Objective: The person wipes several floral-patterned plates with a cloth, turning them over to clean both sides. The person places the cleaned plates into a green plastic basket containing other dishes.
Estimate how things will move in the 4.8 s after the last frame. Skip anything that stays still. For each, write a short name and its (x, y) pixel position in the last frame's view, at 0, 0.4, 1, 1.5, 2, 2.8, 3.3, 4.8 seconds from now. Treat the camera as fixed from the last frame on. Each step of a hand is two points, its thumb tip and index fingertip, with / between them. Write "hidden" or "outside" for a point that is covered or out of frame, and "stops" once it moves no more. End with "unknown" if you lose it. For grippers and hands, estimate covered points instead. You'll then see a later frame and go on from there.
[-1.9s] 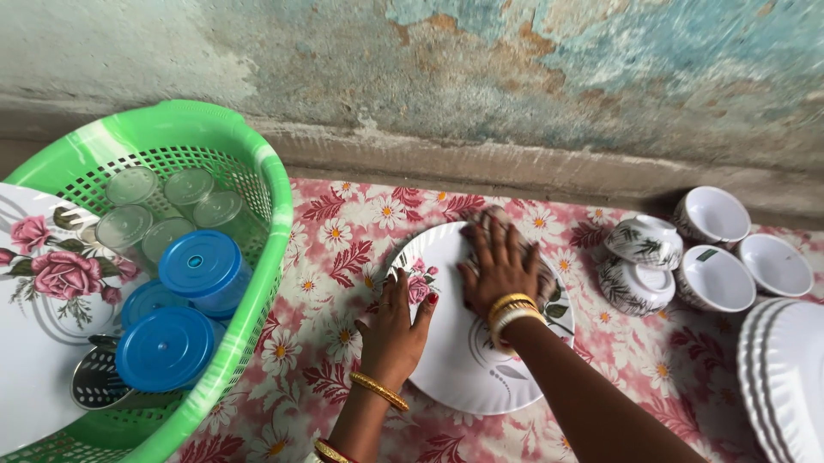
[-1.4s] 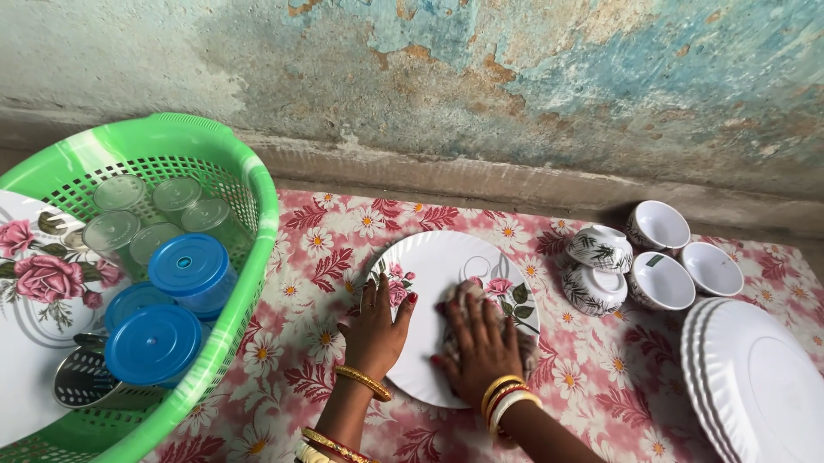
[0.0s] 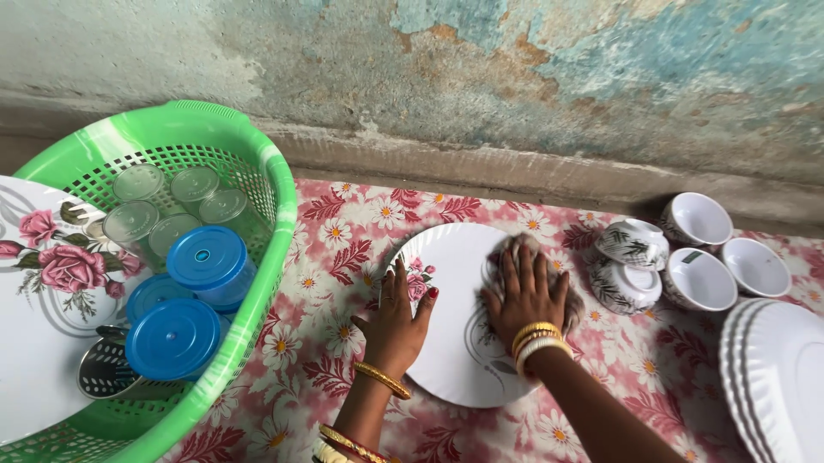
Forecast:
white plate with pink roses: (472, 315) (474, 318) (470, 315) (478, 317) (473, 319) (477, 317) (473, 333) (487, 339)
brown checked cloth: (533, 286) (500, 340) (428, 271) (528, 276) (495, 344) (509, 265) (506, 360) (602, 309)
left hand: (434, 294)/(396, 262) (436, 296)/(397, 262) (438, 295)/(394, 259) (432, 294)/(391, 259) (435, 295)/(393, 262) (432, 298)/(394, 267) (428, 306)/(395, 274) (394, 283)/(392, 314)
right hand: (484, 289)/(509, 247) (449, 359)/(471, 306) (403, 303)/(399, 253) (482, 287)/(497, 245) (447, 371)/(460, 315) (468, 277)/(478, 234) (458, 388)/(477, 327) (594, 313)/(608, 286)

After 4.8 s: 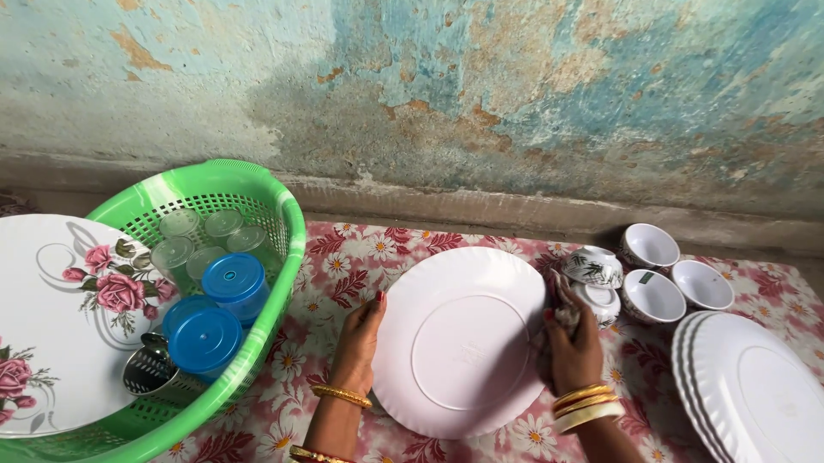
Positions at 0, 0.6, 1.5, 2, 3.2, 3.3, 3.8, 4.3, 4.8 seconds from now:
white plate with pink roses: (461, 342) (445, 340) (444, 342) (437, 343) (442, 329) (442, 328) (438, 321) (447, 314) (458, 318)
brown checked cloth: (558, 315) (421, 302) (437, 331) (511, 339) (453, 331) (434, 321) (488, 294) (438, 330) (526, 276)
left hand: (381, 296)/(381, 323) (358, 293)/(365, 301) (344, 293)/(368, 297) (344, 291)/(367, 297) (340, 294)/(369, 295) (337, 298)/(364, 301) (329, 298)/(368, 297) (344, 295)/(369, 303) (384, 295)/(385, 327)
right hand: (550, 318)/(562, 295) (393, 322)/(391, 278) (400, 362)/(409, 311) (482, 336)/(500, 302) (422, 350)/(435, 304) (398, 346)/(406, 298) (457, 286)/(472, 258) (400, 362)/(409, 313) (525, 254)/(537, 241)

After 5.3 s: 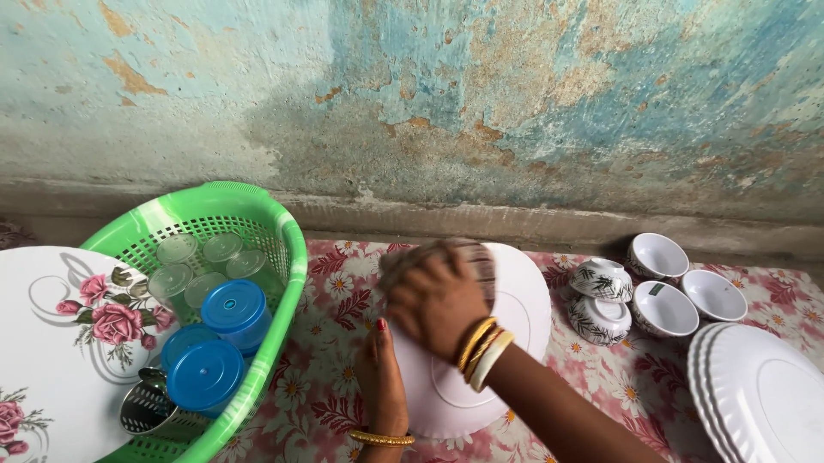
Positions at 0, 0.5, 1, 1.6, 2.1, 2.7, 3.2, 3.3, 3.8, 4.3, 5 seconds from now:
white plate with pink roses: (470, 341) (469, 339) (491, 332) (457, 332) (490, 333) (448, 361) (445, 357) stops
brown checked cloth: (440, 273) (550, 316) (547, 277) (505, 276) (561, 349) (476, 298) (443, 360) (429, 334) (506, 343) (450, 317) (443, 359)
left hand: (382, 322)/(386, 358) (372, 325)/(388, 358) (387, 317)/(394, 352) (383, 320)/(386, 347) (403, 315)/(393, 348) (397, 326)/(395, 344) (373, 319)/(370, 291) (370, 315)/(371, 289) (376, 316)/(376, 287) (371, 311)/(373, 290) (365, 311)/(372, 293)
right hand: (393, 306)/(393, 284) (570, 281)/(548, 291) (544, 237)/(549, 264) (514, 217)/(509, 254) (592, 309)/(567, 292) (449, 295)/(466, 253) (408, 391)/(418, 342) (395, 371)/(402, 320) (477, 356)/(502, 323) (412, 341)/(425, 293) (404, 376)/(411, 329)

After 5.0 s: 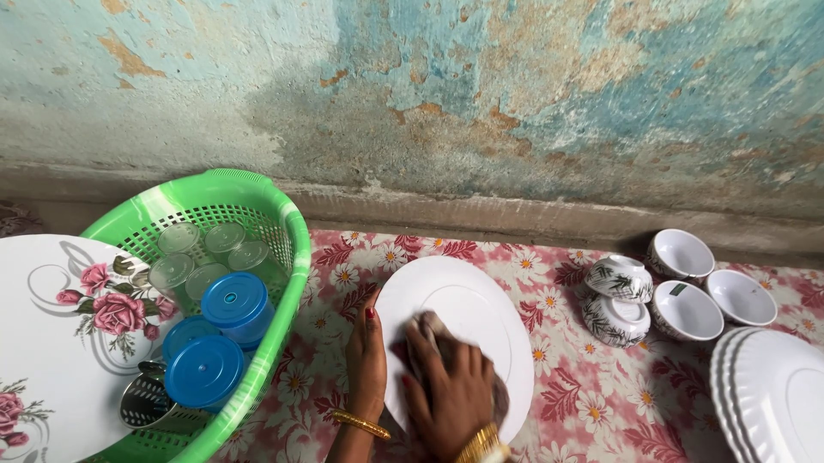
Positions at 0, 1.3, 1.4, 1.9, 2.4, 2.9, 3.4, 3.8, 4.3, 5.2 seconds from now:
white plate with pink roses: (453, 358) (447, 332) (447, 332) (452, 338) (449, 337) (450, 341) (449, 344) (439, 337) stops
brown checked cloth: (451, 364) (463, 314) (476, 307) (457, 379) (439, 333) (491, 308) (472, 366) (439, 329) (483, 312) (474, 300)
left hand: (370, 311)/(378, 292) (356, 310)/(368, 300) (353, 311)/(369, 297) (351, 322)/(374, 325) (359, 321)/(365, 325) (358, 322)/(366, 332) (360, 331)/(373, 333) (351, 338)/(366, 342) (356, 333)/(370, 338) (351, 342)/(361, 349)
right hand: (409, 380)/(418, 331) (426, 297)/(442, 263) (442, 278)/(462, 255) (408, 402)/(399, 350) (392, 329)/(389, 291) (461, 288)/(470, 260) (426, 371)/(429, 325) (387, 326)/(388, 290) (446, 295)/(460, 262) (438, 285)/(446, 257)

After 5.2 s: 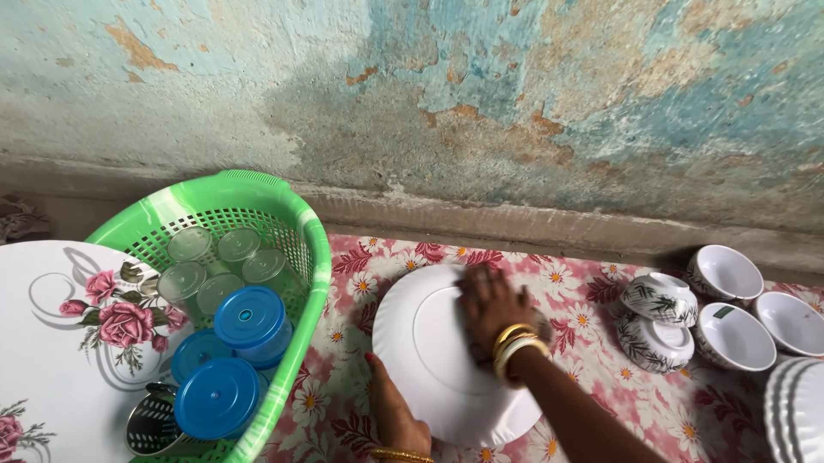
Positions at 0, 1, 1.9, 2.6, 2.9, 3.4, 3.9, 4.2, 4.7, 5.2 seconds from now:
white plate with pink roses: (461, 355) (454, 362) (456, 357) (459, 347) (473, 344) (486, 343) (492, 342) (513, 343) (490, 359) (495, 352)
brown checked cloth: (501, 316) (490, 331) (466, 350) (474, 379) (486, 299) (462, 298) (562, 346) (601, 313) (489, 311) (572, 377)
left hand: (369, 359)/(377, 364) (368, 360)/(378, 361) (357, 360)/(377, 361) (368, 347)/(402, 336) (392, 345)/(416, 356) (398, 354)/(415, 357) (404, 350)/(412, 352) (397, 349)/(404, 349) (408, 351)/(410, 372) (378, 344)/(384, 342)
right hand: (462, 299)/(471, 268) (442, 318)/(446, 281) (415, 353)/(408, 306) (422, 392)/(421, 339) (460, 286)/(463, 245) (385, 339)/(368, 286) (594, 293)/(575, 299) (632, 243)/(615, 266) (461, 255)/(459, 258) (625, 330)/(603, 329)

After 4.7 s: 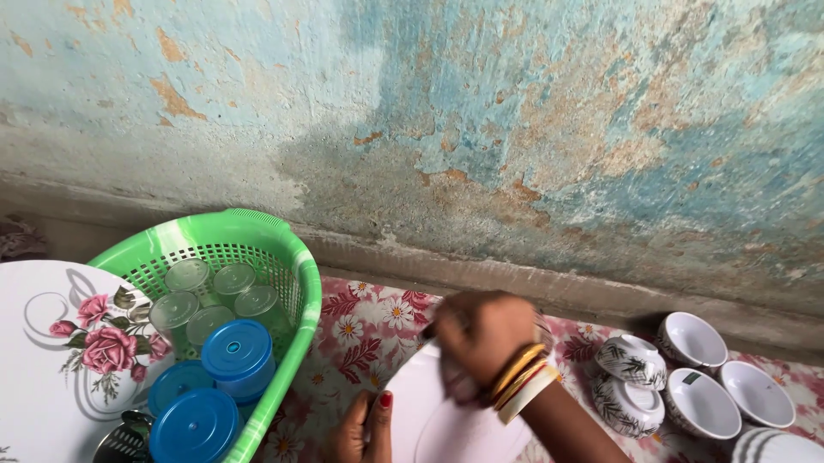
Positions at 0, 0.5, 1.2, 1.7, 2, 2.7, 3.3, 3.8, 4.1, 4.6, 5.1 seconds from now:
white plate with pink roses: (461, 414) (471, 407) (475, 434) (450, 436) (452, 433) (462, 437) (464, 431) (463, 437) (462, 438) (458, 438) (466, 436)
brown checked cloth: (461, 367) (547, 440) (576, 430) (442, 442) (512, 407) outside (446, 389) (552, 455) outside (519, 421) outside
left hand: (385, 399)/(385, 421) (357, 389)/(363, 387) (391, 400)/(388, 376) (365, 395)/(374, 392) (374, 396)/(372, 381) (378, 388)/(385, 394) (384, 384)/(388, 399) (387, 386)/(388, 386) (382, 385)/(387, 396) (384, 391)/(387, 386) (393, 395)/(391, 385)
right hand: (438, 311)/(438, 313) (600, 395)/(579, 393) (579, 403)/(578, 396) (386, 455)/(383, 404) (475, 366)/(495, 340) outside/(436, 445) (400, 393)/(399, 344) (499, 425)/(530, 388) outside/(414, 417) (480, 386)/(496, 351) outside/(524, 436)

